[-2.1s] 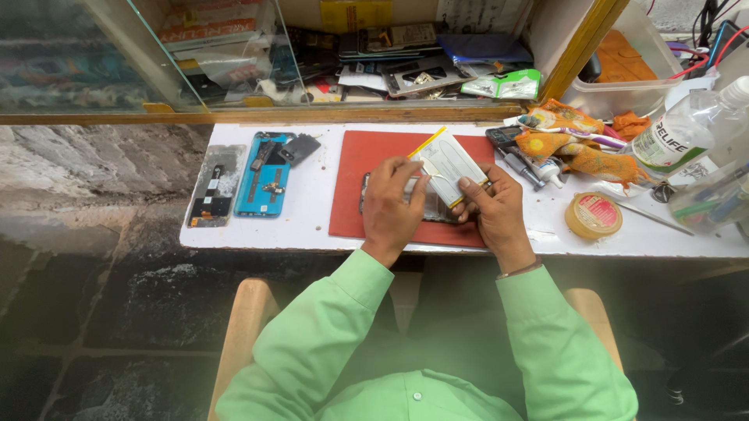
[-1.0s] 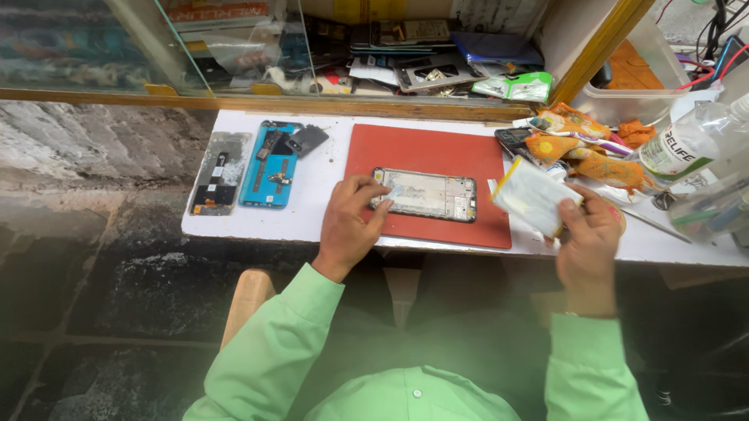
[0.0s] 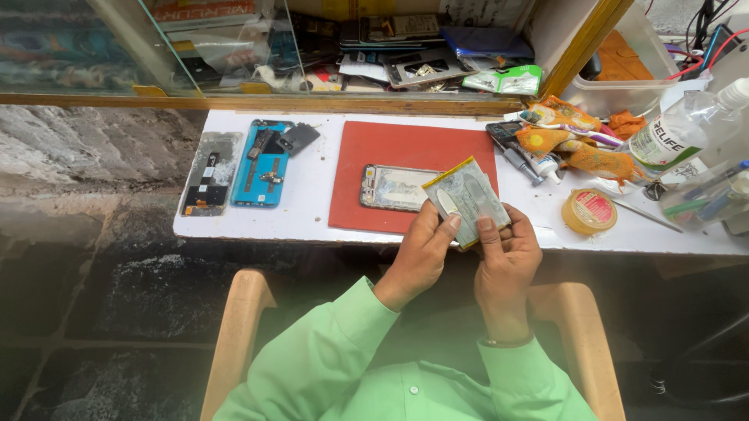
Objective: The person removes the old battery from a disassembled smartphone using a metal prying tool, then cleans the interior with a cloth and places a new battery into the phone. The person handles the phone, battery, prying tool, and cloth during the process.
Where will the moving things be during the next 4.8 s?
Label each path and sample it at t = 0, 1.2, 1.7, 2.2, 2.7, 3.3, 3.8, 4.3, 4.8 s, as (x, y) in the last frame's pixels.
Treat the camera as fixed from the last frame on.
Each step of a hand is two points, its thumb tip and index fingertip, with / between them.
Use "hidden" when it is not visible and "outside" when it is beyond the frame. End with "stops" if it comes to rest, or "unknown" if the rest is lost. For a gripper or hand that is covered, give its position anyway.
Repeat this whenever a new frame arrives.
white phone battery with yellow edges: (466, 202) (479, 191) (539, 170) (461, 127) (281, 156) (268, 158) stops
silver smartphone chassis with black rim: (412, 191) (412, 191) (412, 191) (412, 191) (412, 191) (414, 190) (425, 189) (411, 167) (386, 275)
left hand: (457, 218)/(463, 199) (459, 232)/(448, 232) (399, 206)/(384, 164) (411, 210)/(387, 166) (410, 209)/(393, 164) (412, 216)/(394, 150) (389, 187)/(383, 151) (368, 166)/(361, 146) (324, 158)/(343, 153)
right hand: (485, 220)/(493, 205) (494, 214)/(510, 200) (565, 160)/(574, 133) (481, 89)/(471, 81) (266, 124)/(258, 115) (358, 335)/(340, 315) outside/(465, 408) (485, 181)/(489, 162) (474, 273)/(449, 254)

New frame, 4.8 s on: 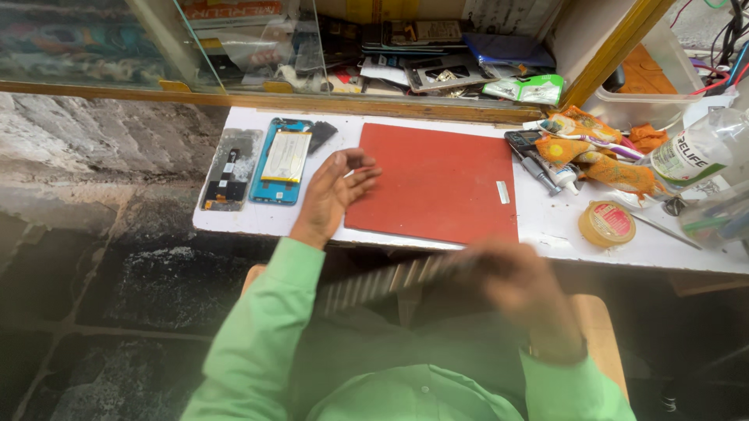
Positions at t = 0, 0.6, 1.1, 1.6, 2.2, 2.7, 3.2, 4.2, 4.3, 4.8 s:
silver smartphone chassis with black rim: (404, 278) (376, 271) (417, 166) (438, 180) (439, 162) (439, 166) (439, 168) (441, 165) (442, 163) (439, 159)
left hand: (340, 158)/(358, 154) (328, 211)/(345, 199) (400, 153)/(400, 138) (382, 154)/(387, 161) (369, 152)/(378, 142) (367, 155)/(379, 137) (367, 156)/(380, 139) (369, 150)/(382, 140) (367, 149)/(382, 140) (375, 154)/(384, 143)
right hand: (485, 279)/(460, 259) (430, 249)/(422, 230) (443, 179)/(443, 153) (469, 172)/(473, 151) (470, 180)/(478, 166) (470, 179)/(475, 167) (468, 182)/(474, 168) (471, 176)/(475, 165) (472, 174)/(475, 162) (478, 168)/(478, 159)

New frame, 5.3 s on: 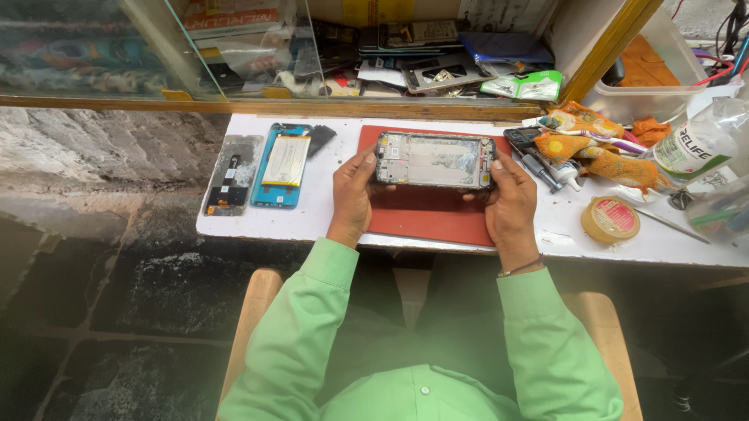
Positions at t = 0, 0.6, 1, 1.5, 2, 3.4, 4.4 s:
silver smartphone chassis with black rim: (434, 160) (429, 161) (416, 151) (411, 149) (408, 151) (409, 156) (418, 153)
left hand: (372, 154)/(383, 143) (364, 152)/(368, 133) (365, 157)/(361, 133) (379, 156)/(361, 126) (375, 154)/(357, 125) (381, 156)/(382, 134) (398, 152)/(397, 122)
right hand: (498, 162)/(484, 148) (494, 172)/(488, 142) (468, 183)/(474, 151) (460, 189)/(466, 159) (465, 185)/(461, 167) (442, 208)/(438, 169) (440, 187)/(440, 157)

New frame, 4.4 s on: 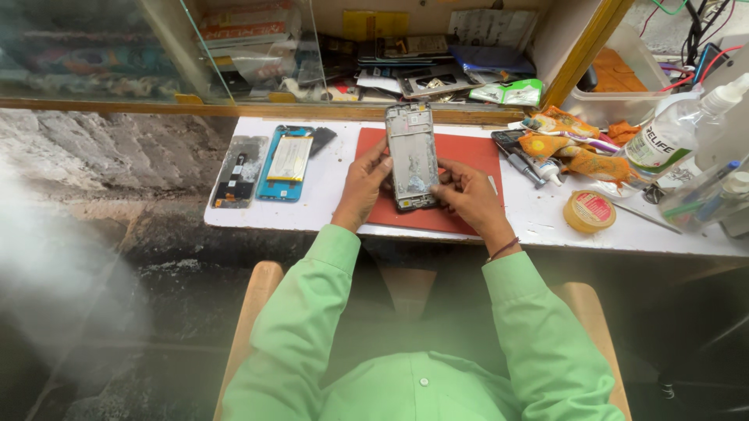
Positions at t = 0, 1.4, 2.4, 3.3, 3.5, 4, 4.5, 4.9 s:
silver smartphone chassis with black rim: (413, 157) (408, 166) (415, 197) (428, 204) stops
small flat metal prying blade: (493, 185) hidden (503, 179) (457, 186) (442, 194) (447, 182) (416, 194) (406, 203)
left hand: (394, 155)/(393, 128) (382, 147)/(374, 140) (405, 231)/(380, 180) (418, 242)/(393, 199) (420, 243)/(396, 199) (421, 245)/(395, 199) (420, 245)/(381, 184) (416, 244)/(382, 184)
right hand: (433, 189)/(434, 162) (467, 156)/(470, 152) (503, 180)/(508, 177) (458, 192)/(455, 191) (451, 194)/(449, 194) (454, 179)/(454, 179) (423, 190)/(426, 191) (415, 201)/(414, 202)

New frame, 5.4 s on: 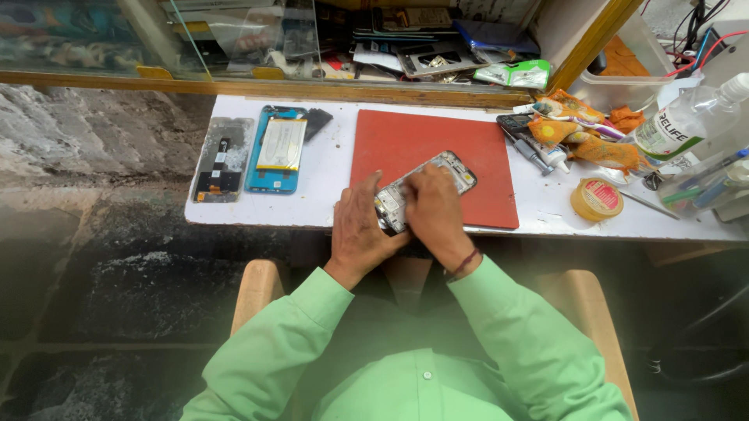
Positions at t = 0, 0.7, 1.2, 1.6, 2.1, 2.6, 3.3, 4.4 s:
silver smartphone chassis with black rim: (424, 193) (424, 192) (425, 192) (422, 192) (423, 192) (424, 192) (438, 188) (432, 198)
small flat metal prying blade: (406, 191) (417, 178) (405, 186) (413, 171) (419, 180) (439, 165) hidden hidden
left hand: (414, 233)/(377, 172) (416, 233)/(380, 171) (414, 232)/(380, 172) (418, 233)/(380, 173) (417, 233)/(379, 173) (418, 232)/(381, 174) (424, 226)/(397, 175) (411, 226)/(393, 173)
right hand: (412, 185)/(413, 187) (417, 176)/(421, 175) (406, 181)/(409, 181) (413, 171)/(413, 172) (416, 175)/(422, 174) (437, 165)/(441, 169) (427, 179)/(431, 178) (461, 177)/(455, 177)

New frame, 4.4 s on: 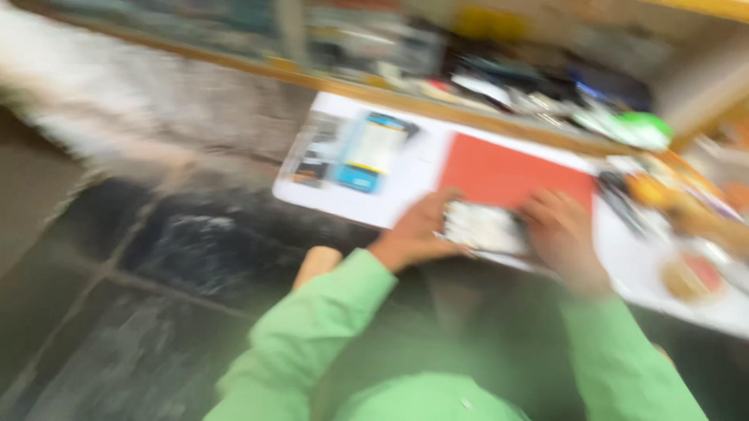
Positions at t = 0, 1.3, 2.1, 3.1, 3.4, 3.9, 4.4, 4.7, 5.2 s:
silver smartphone chassis with black rim: (494, 230) (484, 229) (483, 229) (485, 229) (486, 228) (485, 230) (486, 228) (487, 229) (483, 220)
small flat metal prying blade: hidden (512, 236) (513, 240) (502, 249) (501, 217) (484, 216) (475, 215) (474, 226) (488, 220)
left hand: (466, 253)/(461, 197) (452, 250)/(438, 199) (448, 250)/(432, 203) (449, 249)/(431, 202) (451, 249)/(434, 201) (449, 249)/(434, 201) (451, 246)/(434, 201) stops
right hand: (529, 218)/(523, 216) (527, 242)/(514, 236) (522, 245)/(514, 239) (513, 249)/(504, 244) (510, 215)/(500, 213) (491, 213)/(482, 212) (486, 210)/(476, 208) (485, 219)/(476, 218) (493, 218)/(493, 215)

